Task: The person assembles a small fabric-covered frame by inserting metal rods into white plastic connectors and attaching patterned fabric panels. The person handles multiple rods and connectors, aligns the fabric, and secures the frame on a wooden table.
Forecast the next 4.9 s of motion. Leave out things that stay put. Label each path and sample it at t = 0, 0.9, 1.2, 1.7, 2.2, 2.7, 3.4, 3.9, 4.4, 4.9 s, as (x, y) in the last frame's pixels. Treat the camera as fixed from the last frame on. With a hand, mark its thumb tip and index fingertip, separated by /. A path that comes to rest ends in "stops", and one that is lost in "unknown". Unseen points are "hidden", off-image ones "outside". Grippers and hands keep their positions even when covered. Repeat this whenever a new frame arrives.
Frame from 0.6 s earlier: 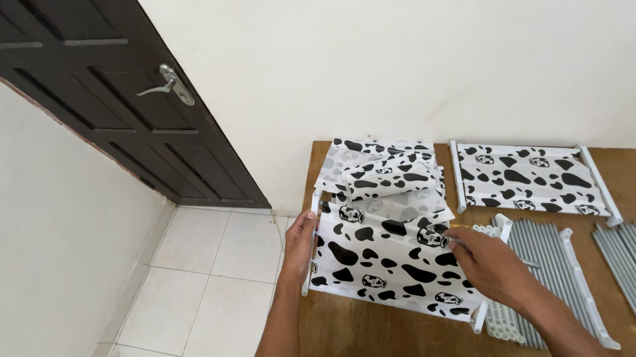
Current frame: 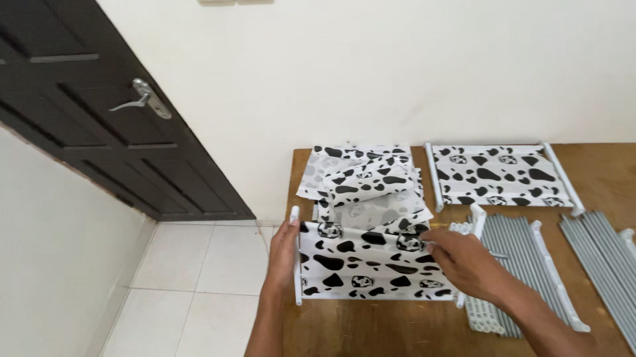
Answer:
cow-print fabric shelf panel with rods and white connectors: (378, 263) (380, 233) (382, 232) (384, 237) (382, 254) (380, 252) (375, 243) (378, 240) (382, 256) (383, 271)
left hand: (294, 221)/(306, 226) (257, 205)/(275, 225) (260, 203)/(279, 223) (263, 204)/(280, 227) (251, 200)/(268, 226) (250, 199)/(265, 227) (243, 198)/(266, 218) (242, 198)/(268, 218) (257, 195)/(300, 205) (268, 210)/(305, 214)
right hand: (428, 246)/(422, 235) (539, 182)/(539, 163) (521, 183)/(516, 188) (530, 180)/(521, 181) (536, 198)/(501, 193) (534, 199)/(510, 199) (532, 188)/(514, 190) (527, 191)/(511, 183) (536, 187)/(512, 208) (518, 208)/(505, 227)

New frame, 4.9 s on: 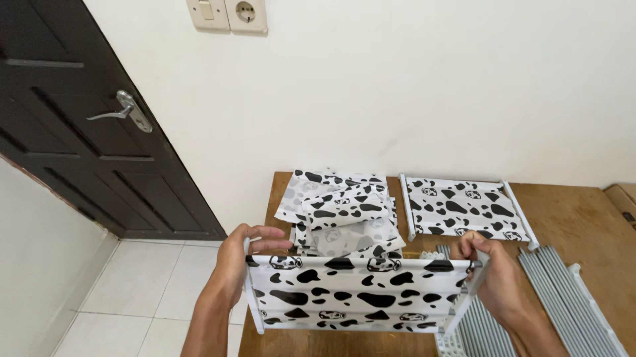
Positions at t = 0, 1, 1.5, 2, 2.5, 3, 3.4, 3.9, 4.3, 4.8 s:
cow-print fabric shelf panel with rods and white connectors: (356, 294) (356, 267) (359, 258) (359, 228) (364, 225) (354, 234) (352, 233) (355, 232) (344, 244) (351, 247)
left hand: (248, 227)/(283, 234) (256, 235)/(276, 254) (250, 227)/(270, 238) (255, 231)/(274, 238) (265, 244)/(274, 245) (269, 246)/(273, 244) (267, 246)/(272, 247) (268, 245)/(273, 249) (258, 254)/(261, 254) (262, 257)/(267, 257)
right hand: (479, 239)/(468, 257) (459, 245)/(438, 247) (470, 224)/(443, 239) (460, 234)/(440, 231) (476, 225)/(454, 223) (429, 254)/(435, 241) (429, 255)/(433, 241) (433, 252)/(434, 241) (433, 251)/(423, 253) (437, 255)/(426, 253)

